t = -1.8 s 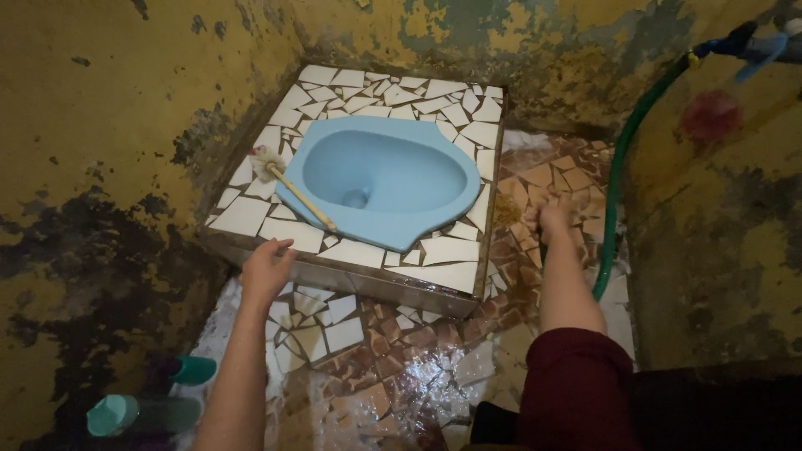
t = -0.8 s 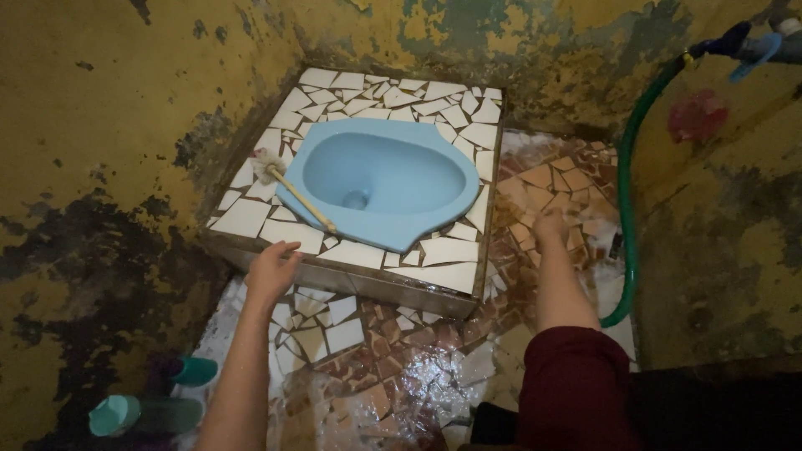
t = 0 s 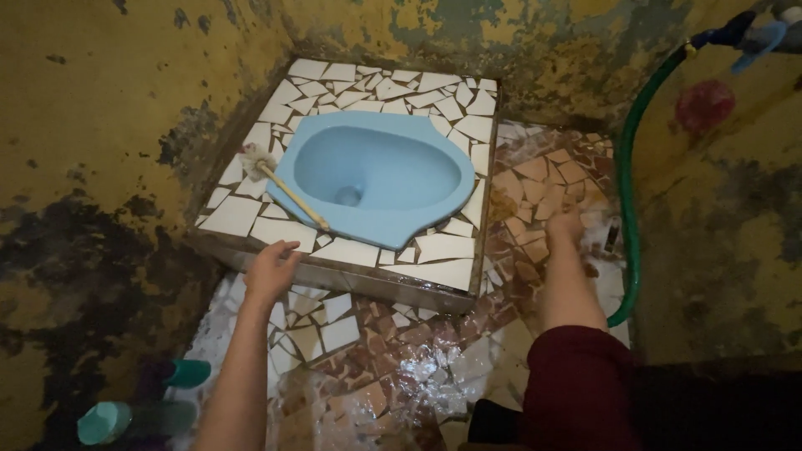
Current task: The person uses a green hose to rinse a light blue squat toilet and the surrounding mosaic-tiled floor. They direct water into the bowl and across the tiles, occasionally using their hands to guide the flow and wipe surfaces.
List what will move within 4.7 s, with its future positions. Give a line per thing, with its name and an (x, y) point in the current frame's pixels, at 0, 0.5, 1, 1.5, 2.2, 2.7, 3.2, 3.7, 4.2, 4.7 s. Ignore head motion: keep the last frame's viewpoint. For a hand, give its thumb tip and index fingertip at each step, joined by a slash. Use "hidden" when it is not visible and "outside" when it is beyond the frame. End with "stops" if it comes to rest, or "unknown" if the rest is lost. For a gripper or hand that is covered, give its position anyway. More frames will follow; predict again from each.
green hose: (629, 219) (623, 190) (583, 224) (556, 226) (543, 224) (540, 221) (534, 219) (540, 214) (556, 204) (577, 201)
left hand: (300, 252)/(298, 244) (323, 243)/(322, 236) (342, 236)/(341, 228) (341, 233)/(340, 224) (342, 232)/(341, 224) (341, 231)/(341, 222) (326, 235)/(326, 226) (304, 245)/(301, 235) (295, 251)/(293, 241) (293, 257)/(290, 247)
right hand: (562, 209)/(570, 208) (608, 202)/(617, 208) (636, 211)/(635, 215) (638, 227)/(631, 232) (634, 229)/(628, 234) (628, 217)/(619, 220) (599, 215)/(590, 220) (581, 203)/(576, 206) (570, 194)/(566, 195) (551, 189)/(548, 195)

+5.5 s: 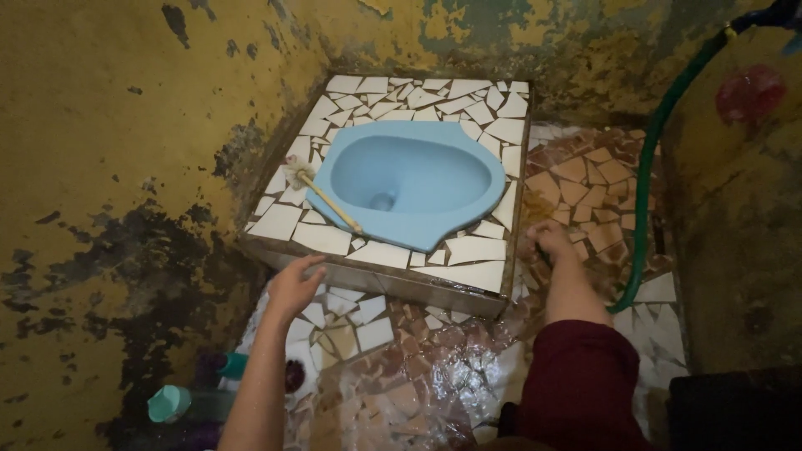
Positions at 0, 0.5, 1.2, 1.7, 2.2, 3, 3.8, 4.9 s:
green hose: (642, 210) (619, 213) (610, 207) (609, 212) (629, 203) (623, 184) (651, 235) (638, 227)
left hand: (326, 270)/(324, 259) (338, 266)/(337, 256) (374, 256)/(371, 245) (388, 249)/(386, 238) (378, 259)/(374, 247) (356, 277)/(354, 263) (379, 280)/(380, 265) (362, 290)/(359, 274)
right hand: (523, 232)/(525, 230) (571, 175)/(567, 182) (634, 176)/(624, 179) (644, 180)/(636, 186) (600, 195)/(600, 192) (610, 191)/(603, 187) (576, 220)/(581, 218) (572, 199)/(582, 200)

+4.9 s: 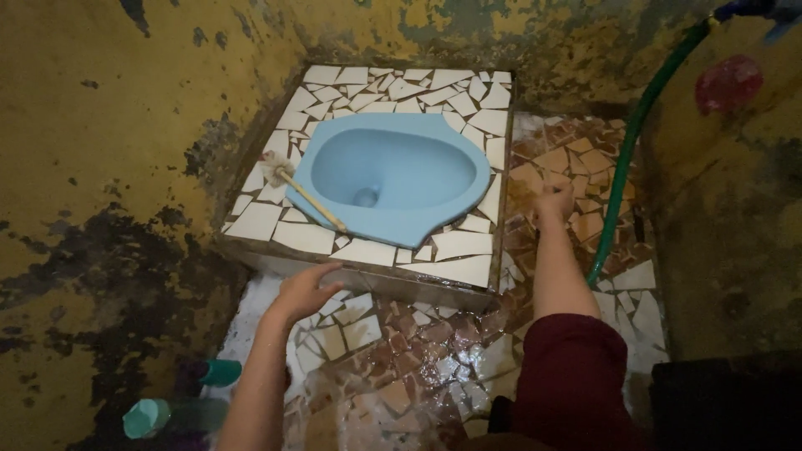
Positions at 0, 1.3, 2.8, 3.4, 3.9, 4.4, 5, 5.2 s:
green hose: (613, 210) (621, 220) (606, 217) (609, 213) (611, 180) (607, 175) (562, 187) (555, 189)
left hand: (343, 282)/(340, 266) (374, 267)/(360, 229) (358, 276)/(349, 238) (381, 272)/(370, 237) (403, 268)/(392, 232) (403, 268)/(392, 233) (388, 240)/(384, 219) (380, 217)/(375, 195)
right hand: (550, 185)/(560, 186) (556, 196)/(559, 198) (552, 181)/(560, 184) (585, 191)/(587, 191) (615, 192)/(605, 194) (599, 182)/(601, 185) (448, 131)/(450, 129) (381, 168)/(385, 165)

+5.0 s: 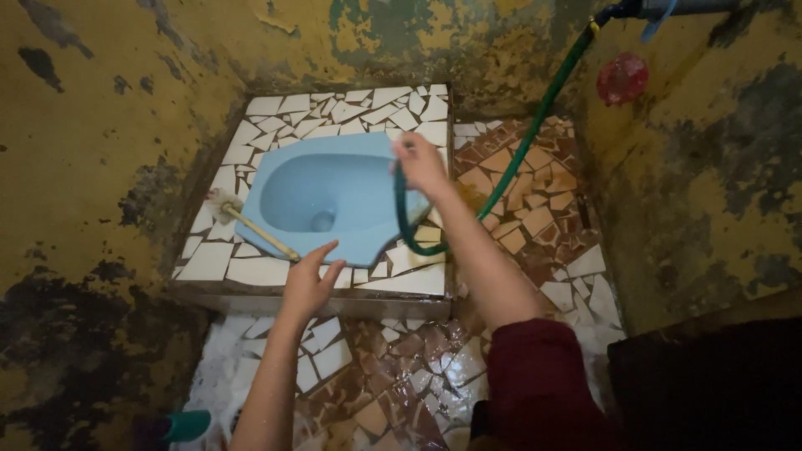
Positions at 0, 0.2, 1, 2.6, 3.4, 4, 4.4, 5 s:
green hose: (500, 188) (490, 192) (504, 213) (579, 211) (585, 207) (581, 184) (586, 185) (591, 185)
left hand: (343, 262)/(337, 241) (327, 241)/(321, 219) (320, 252)/(324, 258) (278, 282)/(258, 258) (277, 274)/(263, 251) (294, 244)/(278, 221) stops
right hand: (385, 148)/(388, 146) (320, 193)/(327, 189) (297, 217)/(299, 215) (453, 228)/(461, 227) (519, 212)/(529, 204) (555, 191)/(548, 194) (561, 192)/(551, 199) (559, 199)/(553, 207)

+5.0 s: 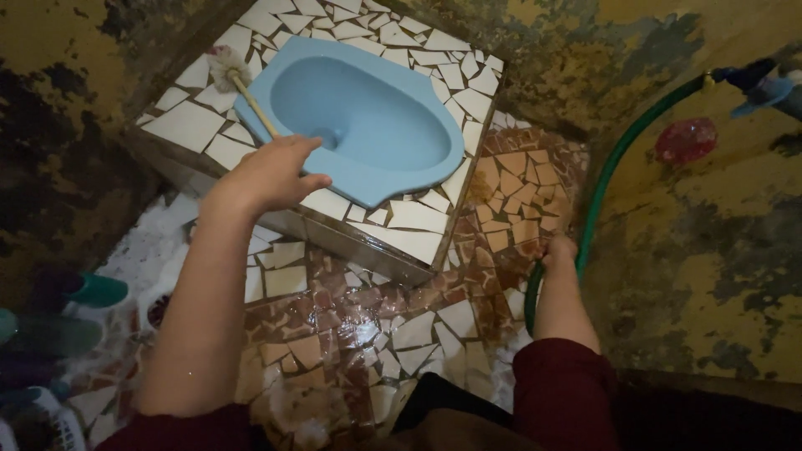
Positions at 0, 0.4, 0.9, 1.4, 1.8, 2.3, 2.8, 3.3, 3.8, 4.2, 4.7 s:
green hose: (588, 232) (593, 229) (596, 231) (592, 232) (593, 230) (588, 222) (582, 216) (583, 213) (580, 217) (584, 215) (584, 223)
left hand: (334, 181)/(319, 143) (339, 180)/(325, 142) (344, 180)/(332, 143) (344, 182)/(334, 145) (340, 182)/(328, 146) (321, 184)/(306, 148) (284, 184)/(270, 145) (271, 188)/(253, 148) (270, 195)/(252, 156) (280, 190)/(265, 151) (305, 189)/(293, 154)
right hand: (554, 232)/(545, 236) (566, 235)/(560, 238) (574, 234)/(567, 240) (551, 231)/(548, 233) (536, 235)/(534, 237) (518, 221)/(511, 227) (518, 213)/(515, 216) (510, 212)/(514, 211) (509, 213)/(502, 217) (517, 216)/(511, 219) (532, 222)/(527, 226)

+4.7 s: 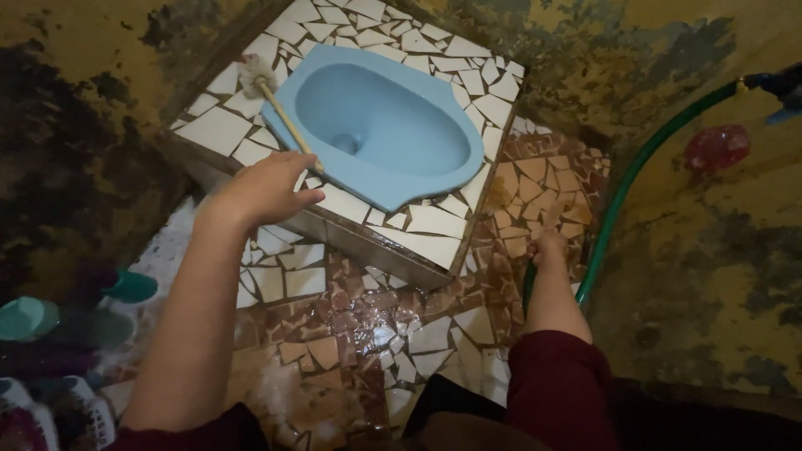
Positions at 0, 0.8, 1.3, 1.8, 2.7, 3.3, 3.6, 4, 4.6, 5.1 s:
left hand: (323, 195)/(312, 161) (349, 192)/(339, 157) (347, 191)/(336, 155) (313, 194)/(302, 156) (285, 204)/(270, 165) (302, 204)/(288, 166) (319, 206)/(308, 168) (342, 205)/(334, 170) (380, 208)/(373, 177) (378, 208)/(372, 177)
right hand: (550, 230)/(545, 234) (558, 241)/(557, 238) (533, 235)/(526, 239) (517, 222)/(516, 226) (514, 209)/(508, 210) (519, 218)/(515, 220) (526, 228)/(523, 229) (547, 231)/(536, 234) (564, 237)/(561, 239) (567, 228)/(558, 229)

